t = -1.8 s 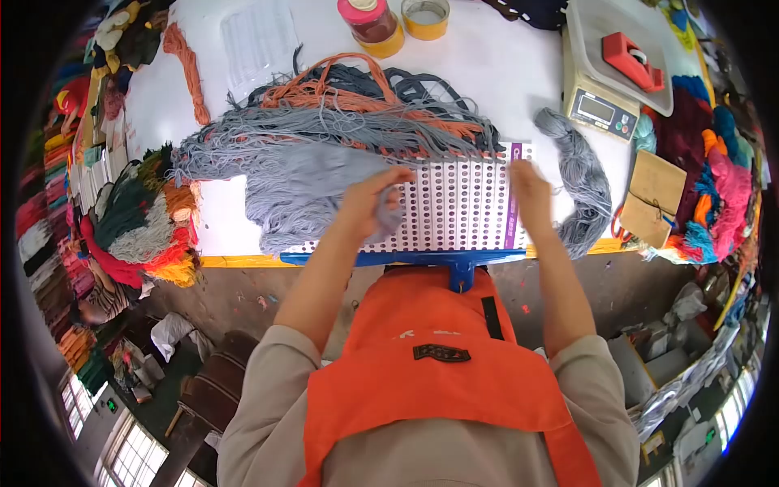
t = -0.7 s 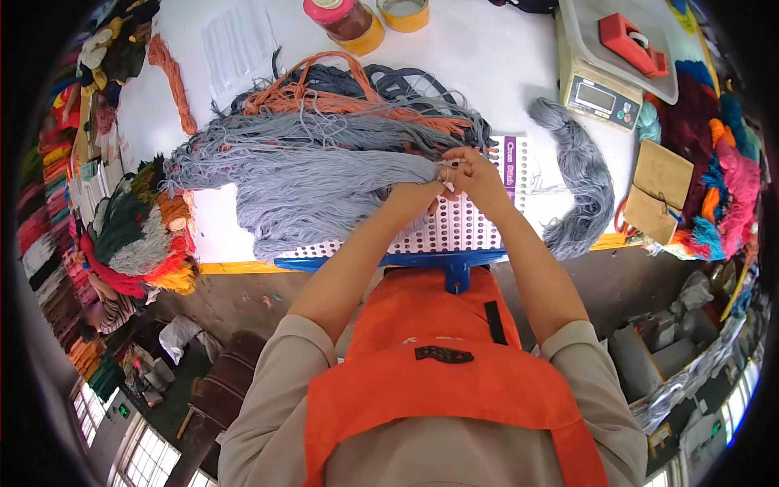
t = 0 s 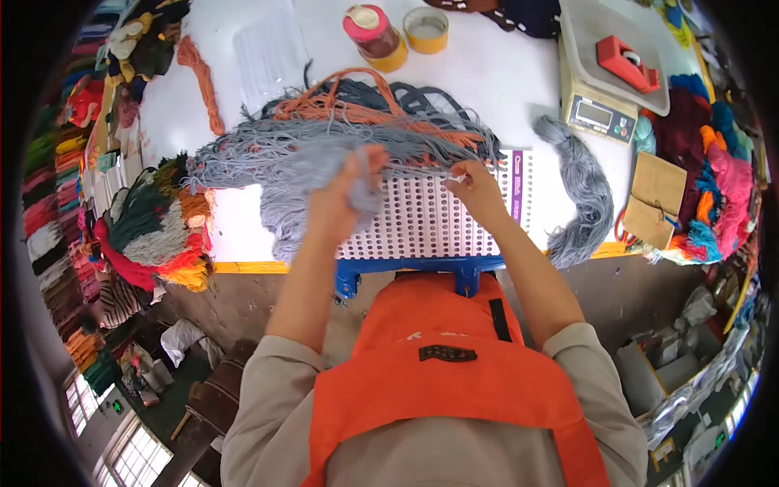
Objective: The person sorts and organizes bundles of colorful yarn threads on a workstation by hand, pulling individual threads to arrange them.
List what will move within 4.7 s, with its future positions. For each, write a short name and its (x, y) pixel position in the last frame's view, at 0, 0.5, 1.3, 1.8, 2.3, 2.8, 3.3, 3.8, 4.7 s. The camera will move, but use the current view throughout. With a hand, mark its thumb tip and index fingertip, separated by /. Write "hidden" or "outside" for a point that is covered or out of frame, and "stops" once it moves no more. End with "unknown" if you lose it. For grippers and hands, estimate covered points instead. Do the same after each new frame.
light blue-grey yarn bundle: (314, 189) (340, 195) (338, 188) (350, 185) (366, 187) (370, 189) (345, 188) (361, 190) (309, 179)
left hand: (351, 156)/(370, 148) (424, 174)/(442, 163) (330, 161)/(346, 166) (441, 170)/(448, 176) (467, 177)/(463, 192) (482, 183)/(484, 187) (321, 138)/(328, 135) (454, 181)/(451, 169) (266, 116)/(277, 122)
right hand: (450, 181)/(456, 172) (438, 188)/(436, 185) (584, 181)/(580, 188) (495, 176)/(495, 173) (478, 176)/(481, 172) (476, 182)/(476, 173) stops

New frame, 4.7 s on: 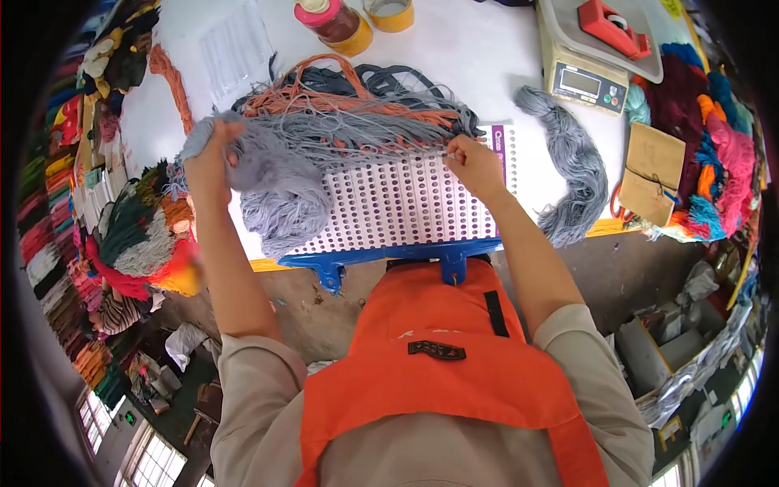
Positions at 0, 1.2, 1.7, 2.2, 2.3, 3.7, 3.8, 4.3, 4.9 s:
light blue-grey yarn bundle: (270, 177) (351, 212) (367, 200) (294, 196) (342, 177) (344, 151) (330, 155) (344, 168) (362, 172)
left hand: (219, 118)/(233, 122) (460, 189)/(473, 170) (467, 168)/(482, 160) (328, 174)/(337, 171) (429, 154)/(432, 154) (369, 132)/(370, 139) (284, 122)/(286, 128) (406, 132)/(436, 113) (455, 140)/(474, 132)
right hand: (449, 163)/(455, 155) (487, 198)/(482, 194) (513, 180)/(505, 179) (642, 180)/(638, 172) (497, 155)/(497, 151) (461, 163)/(469, 155) (461, 162)/(469, 156) (463, 150)/(462, 143) (477, 156)/(473, 153)

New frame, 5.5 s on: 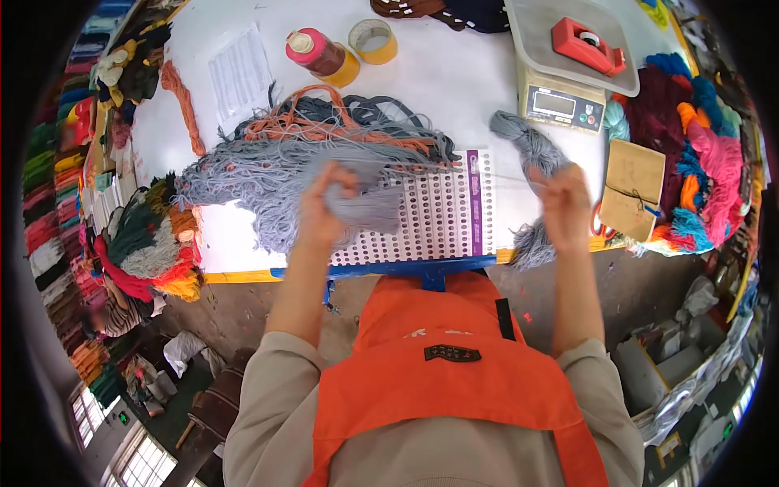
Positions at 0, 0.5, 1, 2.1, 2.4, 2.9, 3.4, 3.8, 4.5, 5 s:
light blue-grey yarn bundle: (323, 195) (340, 188) (349, 187) (330, 197) (342, 193) (345, 197) (341, 184) (360, 188) (362, 196) (264, 200)
left hand: (323, 168)/(333, 173) (421, 175)/(426, 181) (444, 183)/(444, 183) (307, 142)/(317, 146) (398, 173)/(426, 152) (400, 172)/(419, 169) (410, 176)/(417, 175) (461, 178)/(460, 185) (469, 195)/(467, 194) (176, 164)/(184, 156)
right hand: (574, 179)/(572, 185) (483, 178)/(482, 176) (456, 178)/(461, 173) (449, 187)/(458, 179) (447, 179)/(447, 176) (486, 179)/(480, 177) (534, 185)/(531, 182) (471, 177)/(473, 174) (467, 186)/(470, 178) (460, 187)/(470, 180)

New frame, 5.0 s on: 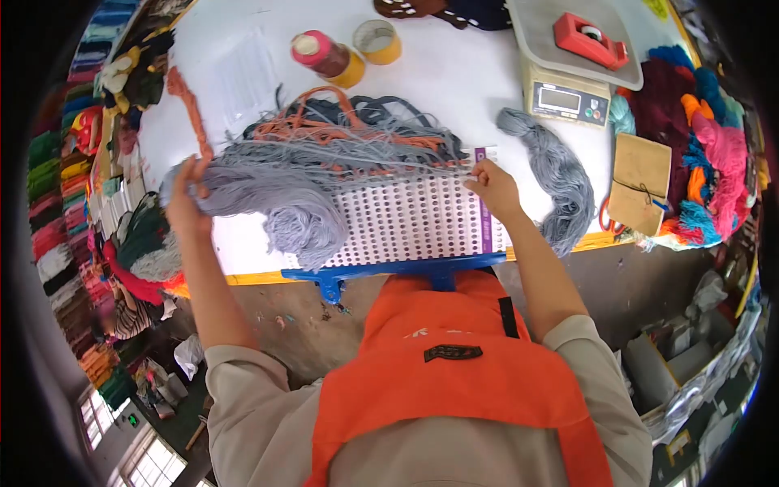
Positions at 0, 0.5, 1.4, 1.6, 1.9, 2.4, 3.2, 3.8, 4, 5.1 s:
light blue-grey yarn bundle: (274, 201) (119, 375) (342, 457) (308, 423) (396, 406) (443, 349) (412, 378) (391, 461) (398, 465) (381, 440)
knotted grey yarn skein: (561, 175) (561, 175) (561, 175) (561, 175) (561, 175) (561, 175) (492, 264) outside (369, 479) (407, 445)
left hand: (185, 167)/(193, 159) (110, 469)/(110, 439) outside outside/(263, 484) (445, 477)/(439, 459) (459, 420)/(454, 422) (379, 443)/(385, 430) outside (419, 479)/(405, 478) (413, 449)/(405, 455)
right hand: (468, 185)/(478, 177) (313, 263)/(295, 222) (401, 404)/(371, 389) (405, 457)/(382, 471) (415, 433)/(388, 450) (452, 365)/(441, 348) (497, 284)/(485, 258) outside outside (379, 466)/(374, 459)

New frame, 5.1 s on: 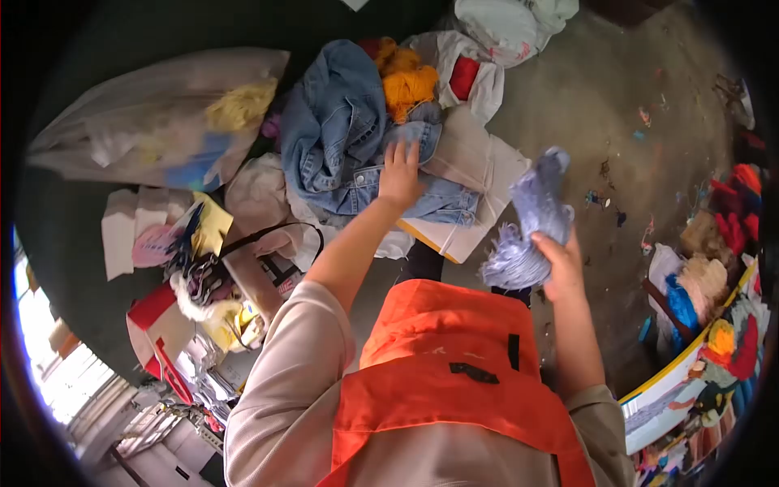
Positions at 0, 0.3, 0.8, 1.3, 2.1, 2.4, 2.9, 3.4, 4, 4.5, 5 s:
light blue-grey yarn bundle: (536, 222) (510, 162) (436, 139) (421, 143) (421, 143) (421, 143) (421, 143) hidden hidden hidden hidden
knotted grey yarn skein: (416, 129) (422, 114) (422, 114) (422, 114) (422, 114) (422, 114) (422, 114) hidden hidden hidden hidden
blue denim jacket: (341, 134) (338, 128) (328, 122) (313, 123) (329, 98) (372, 114) (467, 232) (467, 232) hidden hidden hidden
left hand: (423, 180)/(418, 142) (388, 161)/(400, 147) (338, 164)/(339, 153) (346, 180)/(340, 167) (373, 124)/(358, 95) (386, 138)/(363, 107) (531, 323)/(532, 305) (554, 285)/(551, 279) (609, 360)/(604, 356) (609, 388)/(611, 377) (652, 403)/(664, 400)
right hand: (537, 236)/(547, 206) (498, 140)/(511, 128) (400, 124)/(423, 112) (354, 118)/(363, 105) (376, 126)/(376, 127) (506, 204)/(509, 200) (539, 404)/(538, 406) (510, 409)/(511, 403) (549, 453)/(551, 453) (578, 460)/(579, 466) (607, 442)/(603, 449)

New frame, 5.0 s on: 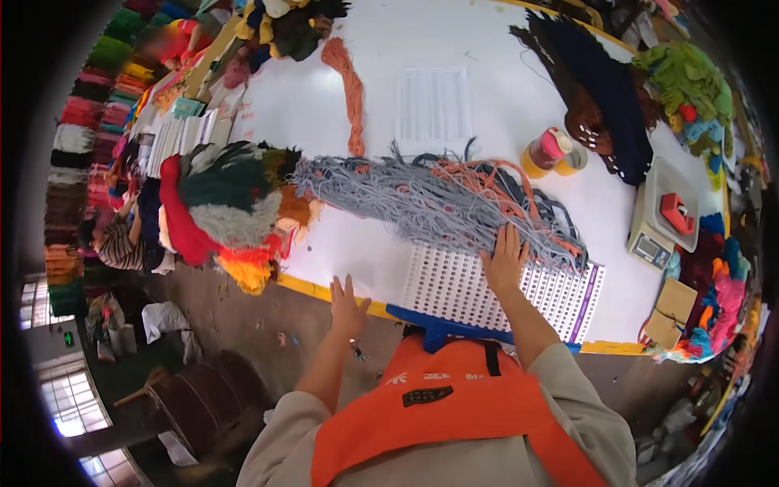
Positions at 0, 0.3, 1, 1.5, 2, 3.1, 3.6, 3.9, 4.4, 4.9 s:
red yarn bundle: (179, 219) (179, 219) (179, 219) (179, 219) (183, 213) (446, 357) (426, 406) (394, 391) (309, 416) (264, 364)
left hand: (368, 301)/(347, 277) (372, 267)/(340, 246) (341, 256)/(314, 238) (273, 228)/(270, 225) (169, 186)/(162, 190) (416, 427)/(406, 415) (387, 460)/(376, 454) (331, 468)/(349, 463) (280, 459)/(281, 444) (222, 467)/(244, 450)
right hand: (484, 251)/(505, 228) (481, 246)/(501, 226) (480, 245)/(500, 225) (477, 245)/(495, 222) (477, 243)/(493, 222) (459, 403)/(466, 376) (454, 456)/(449, 447) (422, 391)/(408, 379) (297, 464)/(256, 425) (249, 316)/(248, 289)

